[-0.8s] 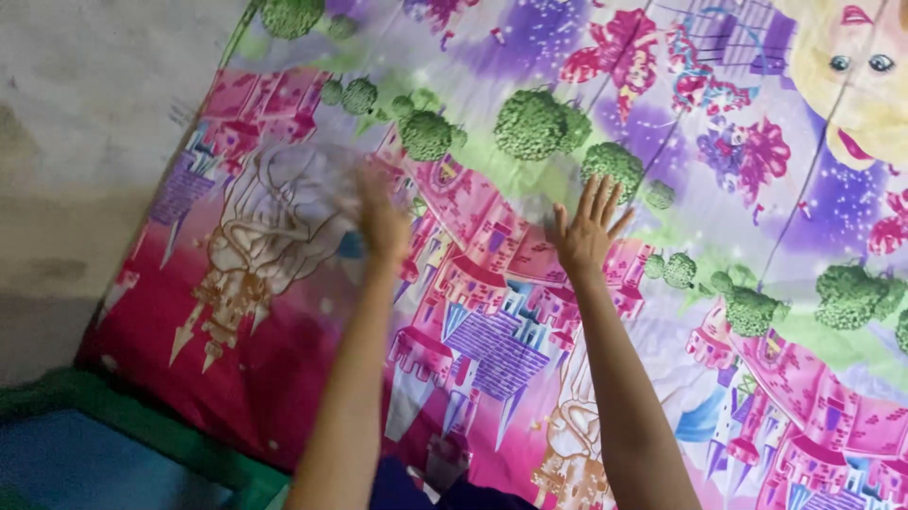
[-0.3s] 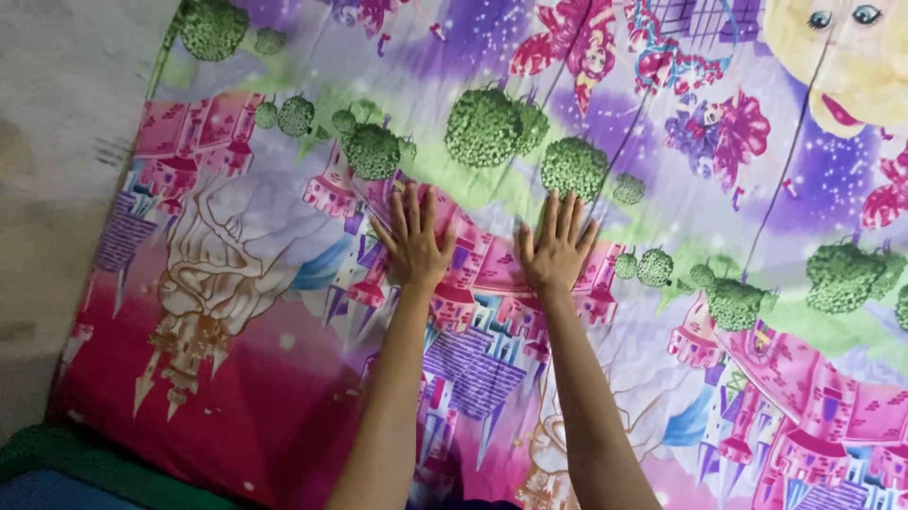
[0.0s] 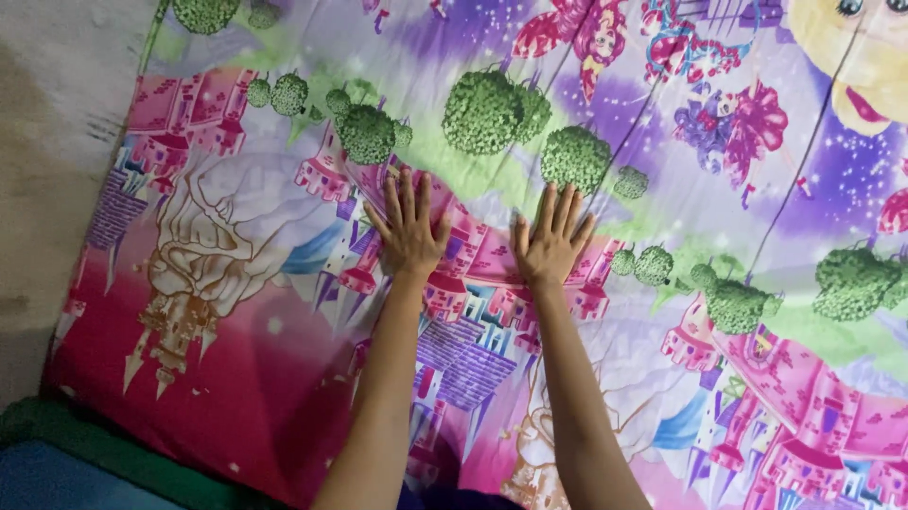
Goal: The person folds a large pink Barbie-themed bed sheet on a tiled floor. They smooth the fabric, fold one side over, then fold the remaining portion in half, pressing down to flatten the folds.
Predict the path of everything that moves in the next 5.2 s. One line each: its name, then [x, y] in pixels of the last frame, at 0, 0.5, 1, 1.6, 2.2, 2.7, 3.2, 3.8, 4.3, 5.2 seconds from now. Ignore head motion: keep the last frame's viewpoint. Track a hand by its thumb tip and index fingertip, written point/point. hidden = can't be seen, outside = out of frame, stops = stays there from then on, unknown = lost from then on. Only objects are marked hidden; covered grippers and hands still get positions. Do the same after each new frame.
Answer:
pink Barbie castle-print bed sheet: [546, 234] [554, 228] [562, 243] [587, 315] [582, 297] [586, 297] [588, 339] [586, 402] [604, 460] [607, 441]
left hand: [445, 211]/[425, 176] [445, 210]/[426, 174] [443, 213]/[426, 180] [499, 373]/[484, 336] [507, 365]/[502, 331] [507, 363]/[503, 329] [508, 384]/[500, 349] [443, 479]/[417, 450] outside outside
right hand: [520, 219]/[552, 185] [518, 217]/[552, 183] [530, 212]/[556, 181] [597, 396]/[624, 362] [596, 380]/[624, 353] [597, 378]/[624, 349] [599, 399]/[627, 371] [637, 497]/[668, 467] outside outside

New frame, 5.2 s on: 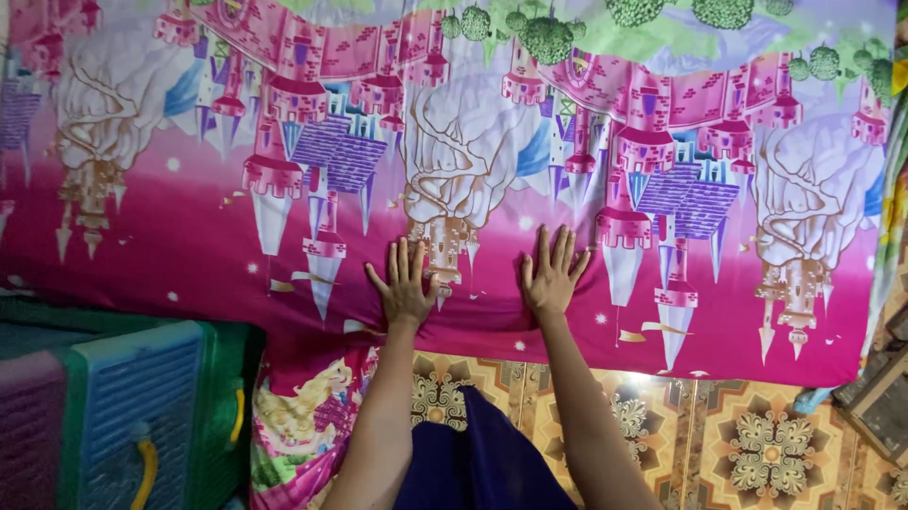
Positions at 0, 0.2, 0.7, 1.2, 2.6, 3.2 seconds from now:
pink Barbie castle-print bed sheet: [447, 120] [449, 124] [457, 163] [463, 162] [464, 154] [463, 174]
left hand: [437, 272]/[422, 240] [436, 271]/[423, 240] [430, 289]/[421, 262] [408, 304]/[383, 282] [461, 327]/[452, 294] [434, 353]/[427, 323]
right hand: [527, 253]/[545, 224] [526, 250]/[545, 222] [531, 273]/[545, 244] [608, 315]/[650, 295] [521, 331]/[534, 295] [572, 332]/[612, 303]

